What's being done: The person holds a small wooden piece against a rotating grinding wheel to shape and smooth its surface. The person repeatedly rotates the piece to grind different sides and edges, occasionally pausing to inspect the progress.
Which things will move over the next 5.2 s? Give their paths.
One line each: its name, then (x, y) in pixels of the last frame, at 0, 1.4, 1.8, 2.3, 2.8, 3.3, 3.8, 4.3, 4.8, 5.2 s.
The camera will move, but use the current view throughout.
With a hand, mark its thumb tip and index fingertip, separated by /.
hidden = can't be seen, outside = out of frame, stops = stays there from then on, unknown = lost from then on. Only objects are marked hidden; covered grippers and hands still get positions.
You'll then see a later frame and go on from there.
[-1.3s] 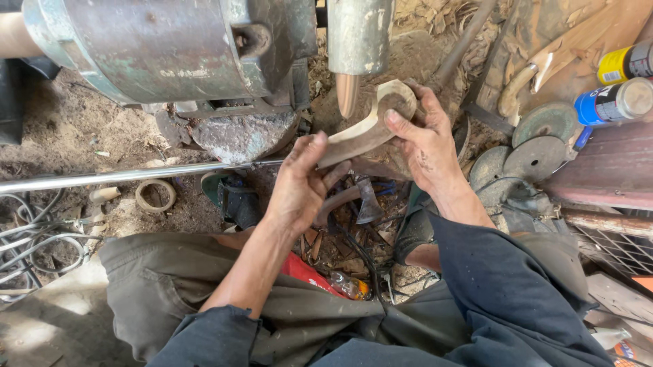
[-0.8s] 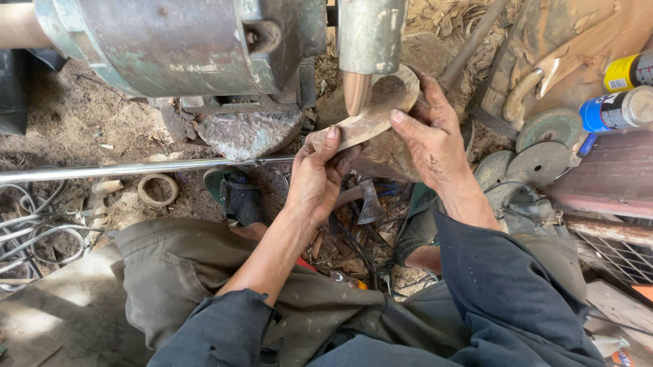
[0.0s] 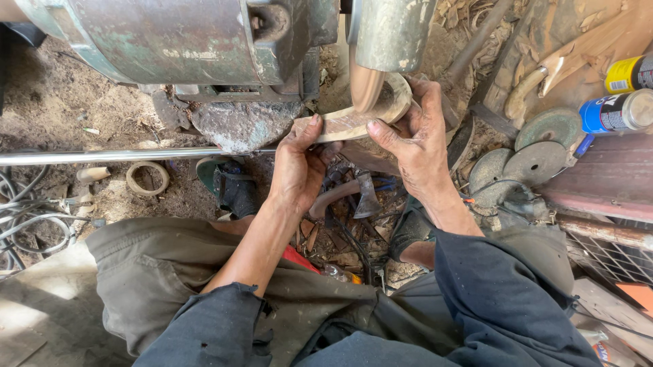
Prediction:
curved wooden handle piece: (363, 118) (381, 109) (386, 82) (371, 92) (368, 100) (365, 115) (363, 120) (397, 82) (388, 80) (375, 91)
left hand: (314, 119)/(323, 117) (382, 158)/(363, 129) (372, 128)/(355, 107) (360, 124)/(344, 107) (358, 132)/(361, 122) (354, 148)/(357, 142) (358, 160)/(358, 146) (386, 132)/(354, 104) (373, 120)/(365, 104) (361, 124)/(362, 116)
right hand: (372, 125)/(397, 83) (385, 128)/(388, 89) (393, 94)/(402, 54) (374, 91)/(385, 59) (370, 100)/(378, 73) (367, 120)/(372, 84) (369, 132)/(373, 92) (405, 101)/(418, 56) (388, 91)/(407, 48) (374, 97)/(391, 65)

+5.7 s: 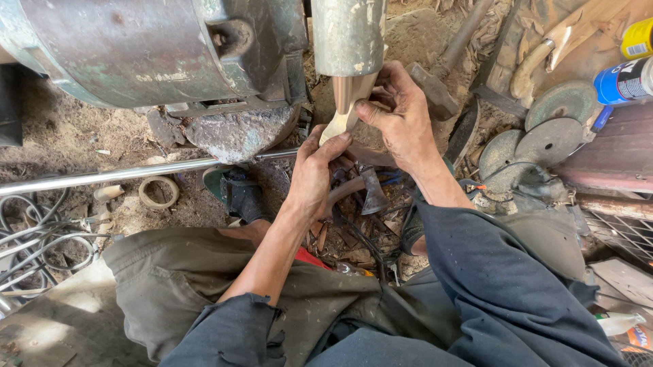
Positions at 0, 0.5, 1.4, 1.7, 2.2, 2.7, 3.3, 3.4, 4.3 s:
curved wooden handle piece: (355, 104) (349, 115) (352, 131) (373, 134) (362, 106) (358, 107) (366, 95) (366, 93) (357, 110)
left hand: (344, 137)/(347, 131) (340, 151)/(345, 143) (346, 168)/(345, 158) (367, 178)/(327, 147) (373, 150)/(341, 136) (365, 151)/(352, 141) (353, 138)/(345, 119) (350, 136)/(343, 119) (347, 141)/(340, 128)
right hand: (353, 110)/(364, 79) (351, 124)/(356, 91) (355, 143)/(358, 105) (388, 147)/(389, 104) (377, 97)/(370, 63) (367, 92)/(361, 66) (381, 106)/(379, 61) (378, 104)/(375, 61) (368, 105)/(363, 71)

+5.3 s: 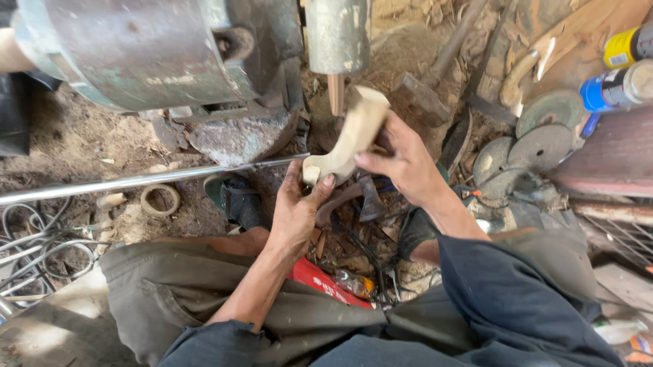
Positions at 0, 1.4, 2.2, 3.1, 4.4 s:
curved wooden handle piece: (353, 137) (334, 132) (344, 169) (354, 172) (361, 124)
left hand: (330, 172)/(322, 156) (301, 144)/(289, 134) (325, 163)/(319, 149) (348, 168)/(321, 144) (376, 160)/(364, 148)
right hand: (357, 158)/(358, 114) (371, 124)/(368, 93) (377, 188)/(381, 164) (399, 170)/(388, 160) (372, 107)/(365, 89)

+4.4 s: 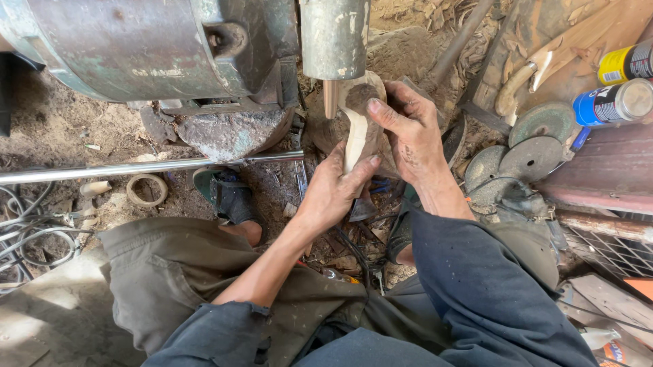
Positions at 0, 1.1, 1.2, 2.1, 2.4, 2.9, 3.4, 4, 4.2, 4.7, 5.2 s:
curved wooden handle piece: (361, 122) (377, 108) (385, 101) (394, 97) (389, 107) (389, 126) (378, 121) (389, 109) (395, 106) (391, 117) (415, 130)
left hand: (375, 160)/(364, 147) (398, 135)/(388, 128) (405, 129)/(400, 128) (430, 115)/(415, 112) (403, 152)/(380, 130) (407, 181)/(397, 151) (410, 162)/(402, 146) (448, 121)/(449, 120) (453, 116)/(450, 111) (435, 139)/(420, 137) (414, 168)/(398, 136)
right hand: (373, 106)/(367, 87) (378, 82)/(369, 65) (382, 77)/(371, 60) (382, 71)/(372, 49) (386, 103)/(404, 80) (406, 123)/(403, 82) (396, 119)/(390, 87) (378, 89)/(373, 67) (383, 88)/(373, 69) (376, 82)/(371, 65) (433, 139)/(427, 87)

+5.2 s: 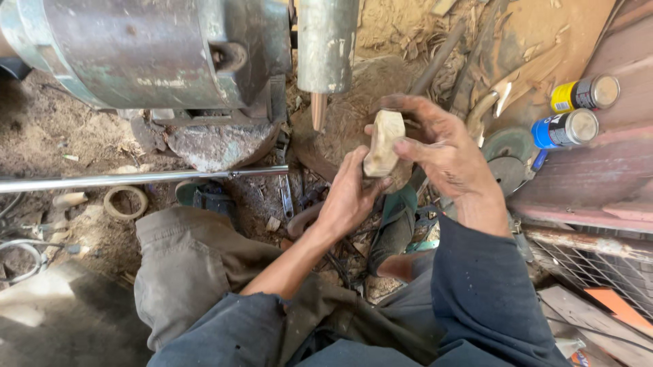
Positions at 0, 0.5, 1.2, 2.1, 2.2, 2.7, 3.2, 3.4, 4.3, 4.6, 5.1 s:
curved wooden handle piece: (384, 143) (344, 137) (338, 141) (337, 139) (337, 138) (332, 143) (331, 138) (331, 135) (344, 133) (353, 129) (329, 131)
left hand: (384, 177)/(370, 149) (357, 169)/(345, 132) (368, 181)/(358, 163) (353, 167)/(351, 169) (350, 164)/(348, 165) (352, 183)/(351, 168) (346, 175)/(343, 159) (343, 169)/(340, 154) (355, 167)/(326, 144) (360, 184)/(339, 153) (349, 178)/(348, 173)
right hand: (397, 148)/(392, 104) (358, 155)/(348, 110) (339, 134)/(335, 101) (339, 102)/(336, 76) (340, 99)/(339, 69) (337, 115)/(336, 82) (335, 113)/(332, 76) (336, 107)/(334, 71) (354, 112)/(353, 80) (358, 142)/(365, 77) (337, 124)/(351, 69)

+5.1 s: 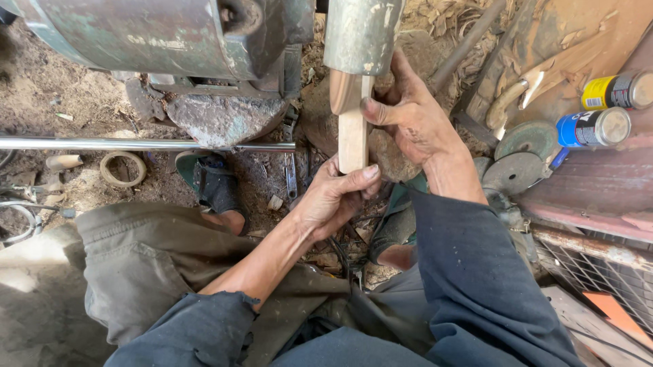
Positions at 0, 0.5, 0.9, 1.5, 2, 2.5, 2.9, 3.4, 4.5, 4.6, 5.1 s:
curved wooden handle piece: (354, 116) (357, 112) (355, 110) (356, 105) (360, 107) (363, 106) (361, 106) (355, 110) (385, 158) (378, 147) (364, 128)
left hand: (374, 173)/(370, 165) (375, 159)/(375, 149) (371, 148)/(372, 141) (369, 140)/(369, 159) (372, 121)/(369, 140) (376, 111)/(375, 124) (375, 113)/(370, 132) (371, 140)/(364, 164) (396, 202)/(374, 158) (398, 200)/(373, 160) (384, 181)/(370, 152)
right hand: (366, 110)/(384, 45) (367, 92)/(380, 30) (372, 82)/(388, 23) (377, 70)/(388, 14) (387, 54)/(396, 8) (394, 47)/outside (389, 46)/(396, 2) (372, 74)/(387, 21) (384, 158)/(390, 105) (381, 143)/(387, 94) (371, 113)/(371, 83)

